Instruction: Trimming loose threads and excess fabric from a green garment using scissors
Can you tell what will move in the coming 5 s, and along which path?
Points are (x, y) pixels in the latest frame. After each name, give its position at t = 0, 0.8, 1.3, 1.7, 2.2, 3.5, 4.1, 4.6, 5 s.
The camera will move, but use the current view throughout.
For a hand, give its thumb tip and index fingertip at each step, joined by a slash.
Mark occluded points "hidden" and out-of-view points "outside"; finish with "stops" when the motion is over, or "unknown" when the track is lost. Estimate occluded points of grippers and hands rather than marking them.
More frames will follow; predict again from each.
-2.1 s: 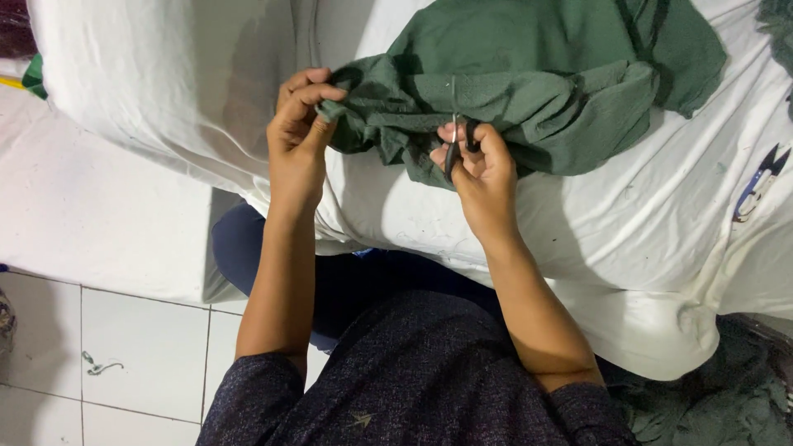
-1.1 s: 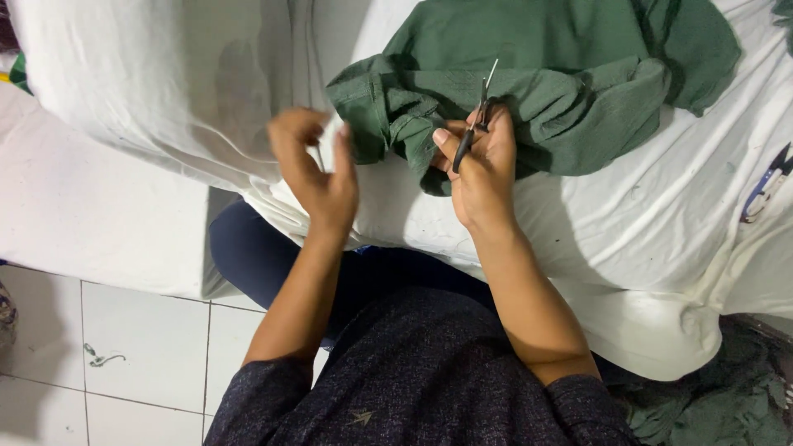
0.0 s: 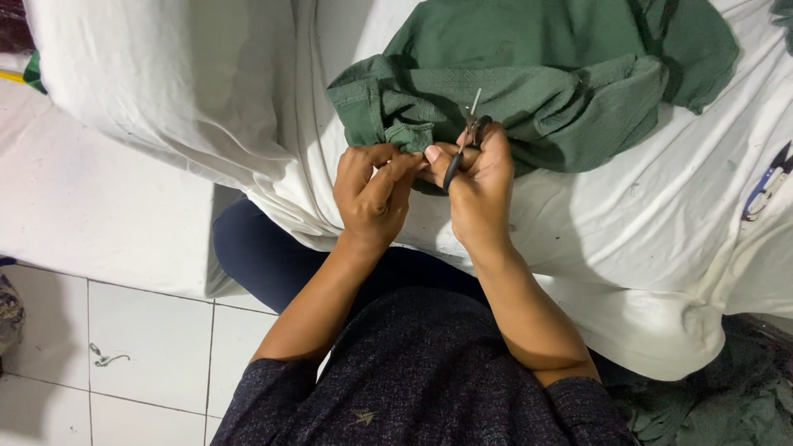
green garment: (533, 82) (525, 92) (515, 89) (508, 91) (524, 94) (528, 92) (526, 86) (518, 94) (539, 81)
black-handled scissors: (466, 136) (429, 250) (557, 79) (580, 63) (454, 148) (474, 138) (525, 145) (535, 65) (771, 119)
left hand: (415, 152)/(418, 158) (392, 161)/(380, 138) (348, 153)/(339, 171) (328, 127)/(364, 133) (344, 136)/(387, 134) (367, 142)/(372, 152) (346, 158)/(372, 112) (341, 166)/(362, 125) (288, 102)/(280, 83)
right hand: (429, 145)/(455, 142) (431, 262)/(440, 232) (552, 96)/(579, 76) (556, 89)/(607, 60) (425, 161)/(459, 140) (438, 153)/(472, 131) (489, 149)/(522, 136) (538, 93)/(569, 54) (742, 76)/outside

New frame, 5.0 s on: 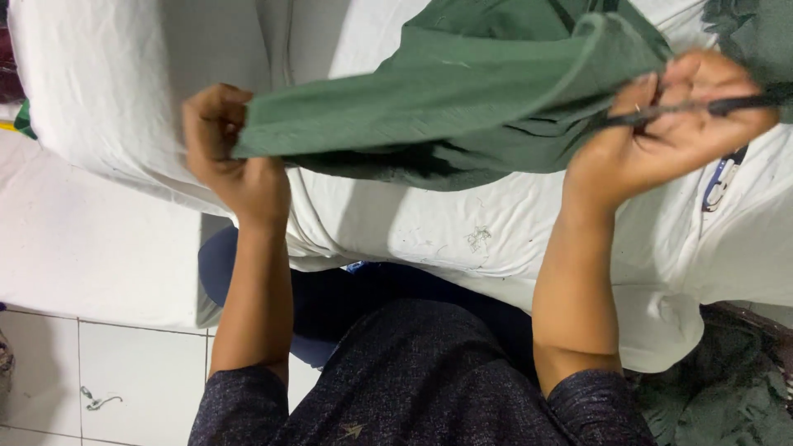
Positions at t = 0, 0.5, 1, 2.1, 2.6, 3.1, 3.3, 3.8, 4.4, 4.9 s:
green garment: (477, 93) (489, 97) (493, 104) (498, 99) (491, 99) (495, 104) (499, 104) (504, 105) (499, 108) (509, 99)
black-handled scissors: (675, 110) (543, 137) (522, 173) (478, 187) (554, 176) (597, 179) (615, 184) (651, 119) (531, 104) (560, 146)
left hand: (261, 127)/(252, 111) (338, 176)/(329, 174) (332, 193)/(339, 164) (419, 176)/(419, 154) (464, 183)/(473, 149) (460, 193)/(463, 172) (464, 178)/(468, 178) (448, 199)/(451, 201) (429, 78)/(399, 26) (468, 31)/(456, 18)
right hand: (649, 76)/(687, 84) (538, 154)/(561, 100) (509, 170)/(522, 148) (466, 190)/(482, 178) (523, 168)/(563, 162) (569, 191)/(603, 183) (583, 196)/(620, 190) (619, 150)/(665, 119) (516, 112)/(551, 103) (566, 150)/(583, 149)

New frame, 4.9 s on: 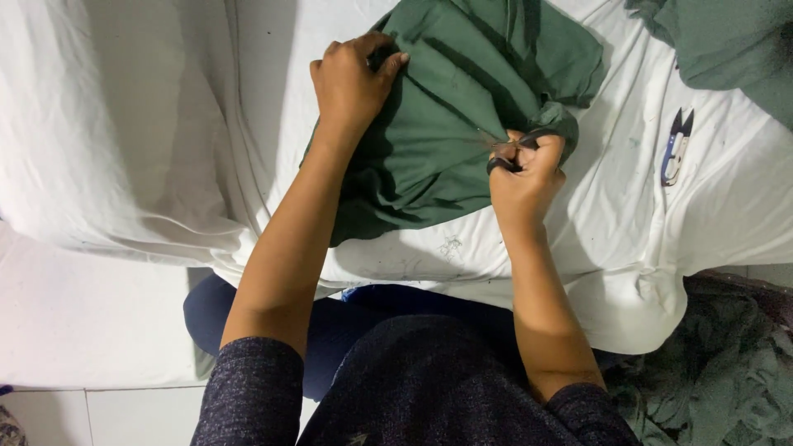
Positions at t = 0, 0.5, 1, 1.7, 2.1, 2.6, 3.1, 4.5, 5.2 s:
green garment: (452, 111) (451, 110) (445, 117) (446, 101) (444, 116) (436, 118) (448, 114) (438, 128) (470, 104)
black-handled scissors: (508, 147) (495, 161) (467, 86) (475, 105) (539, 111) (595, 35) (435, 110) (456, 181) (501, 180)
left hand: (402, 56)/(390, 45) (391, 61)/(376, 68) (366, 141)/(356, 151) (424, 113)/(429, 115) (420, 199)/(401, 186) (308, 84)/(309, 104) (337, 125)/(320, 97) (302, 125)/(276, 98) (410, 185)/(400, 149)
right hand: (515, 150)/(528, 148) (468, 163)/(503, 153) (449, 96)/(473, 77) (448, 113)/(477, 100) (506, 107)/(535, 107) (575, 36)/(603, 27) (415, 123)/(444, 103) (444, 184)/(452, 171) (450, 195)/(492, 164)

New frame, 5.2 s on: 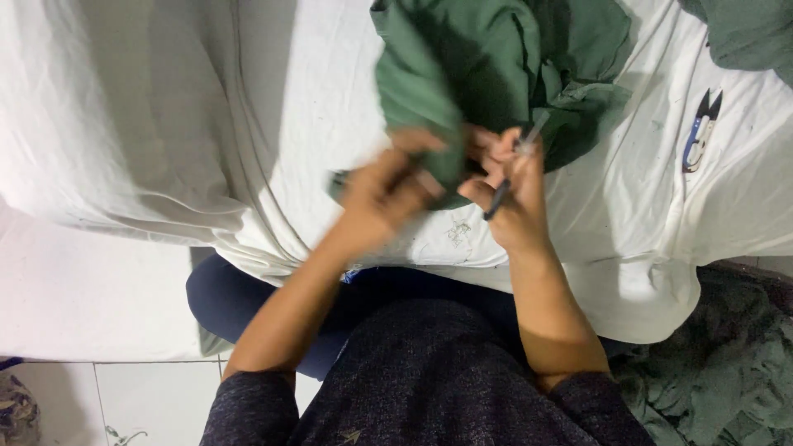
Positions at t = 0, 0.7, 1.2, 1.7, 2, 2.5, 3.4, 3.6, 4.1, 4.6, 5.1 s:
green garment: (483, 81) (481, 70) (485, 28) (453, 55) (432, 65) (424, 66) (424, 65) (425, 65) (429, 66) (430, 63) (448, 37)
black-handled scissors: (514, 164) (482, 120) (747, 6) outside (575, 20) (450, 112) (422, 113) (453, 130) (481, 208) (532, 15) outside
left hand: (417, 167)/(408, 129) (373, 20)/outside unknown
right hand: (459, 179)/(505, 146) (484, 145)/(502, 107) (736, 13)/(782, 23) outside (566, 46)/(605, 14) (455, 122)/(461, 102) (426, 116)/(448, 103) (434, 131)/(453, 125) (486, 219)/(497, 191) (520, 47)/(564, 10) (658, 16)/outside

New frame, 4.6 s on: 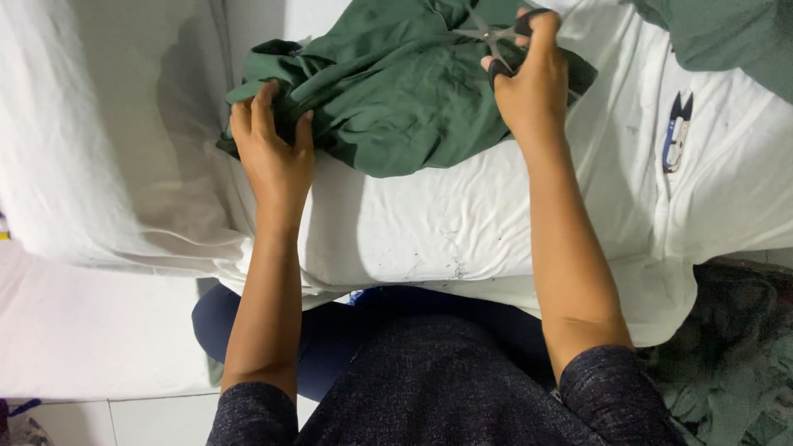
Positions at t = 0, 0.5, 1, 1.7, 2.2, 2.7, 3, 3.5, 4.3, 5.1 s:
green garment: (409, 89) (420, 66) (404, 109) (402, 110) (401, 110) (401, 104) (407, 113) stops
black-handled scissors: (496, 40) (627, 14) (439, 175) (443, 170) (451, 198) (440, 144) (529, 163) (527, 176) (430, 181) (469, 207)
left hand: (306, 118)/(276, 87) (304, 139)/(294, 141) (351, 183)/(352, 186) (355, 189)/(353, 194) (299, 189)/(295, 181) (300, 206)/(299, 205) (288, 225)/(303, 226) (330, 179)/(316, 163) (340, 183)/(337, 180) (348, 191)/(328, 167)
right hand: (489, 68)/(523, 33) (608, 31)/outside (444, 166)/(440, 141) (424, 171)/(441, 160) (421, 198)/(435, 187) (418, 149)/(439, 133) (484, 159)/(524, 141) (493, 164)/(532, 159) (395, 174)/(428, 168) (437, 211)/(465, 196)

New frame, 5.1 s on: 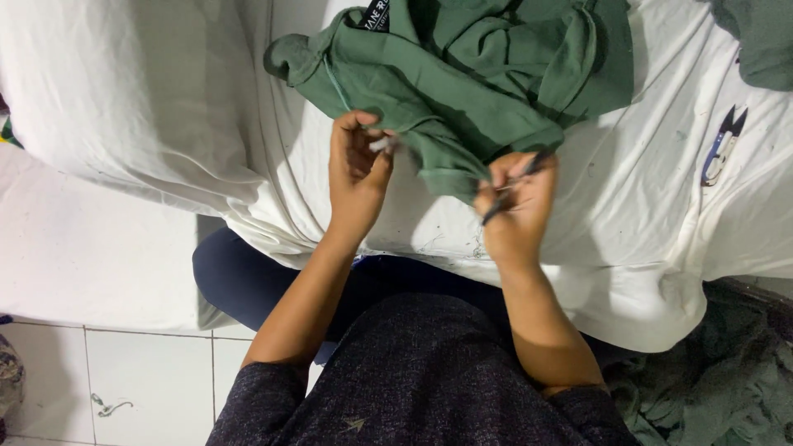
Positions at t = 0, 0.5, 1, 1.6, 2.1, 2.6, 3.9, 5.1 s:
green garment: (458, 77) (477, 58) (515, 18) (479, 50) (435, 16) (438, 69) (436, 70) (459, 61)
black-handled scissors: (513, 188) (492, 126) (509, 85) (531, 30) (567, 84) (606, 143) (560, 181) (541, 171)
left hand: (385, 151)/(371, 121) (333, 62)/(326, 60) outside (423, 88)/(413, 30) outside (329, 112)/(322, 95) (333, 123)/(314, 91) (384, 146)/(365, 84)
right hand: (476, 187)/(511, 176) (511, 146)/(528, 112) (676, 7)/outside (544, 52)/outside (604, 28)/outside (584, 141)/(624, 128) (529, 177)/(542, 164) (522, 151)/(529, 156)

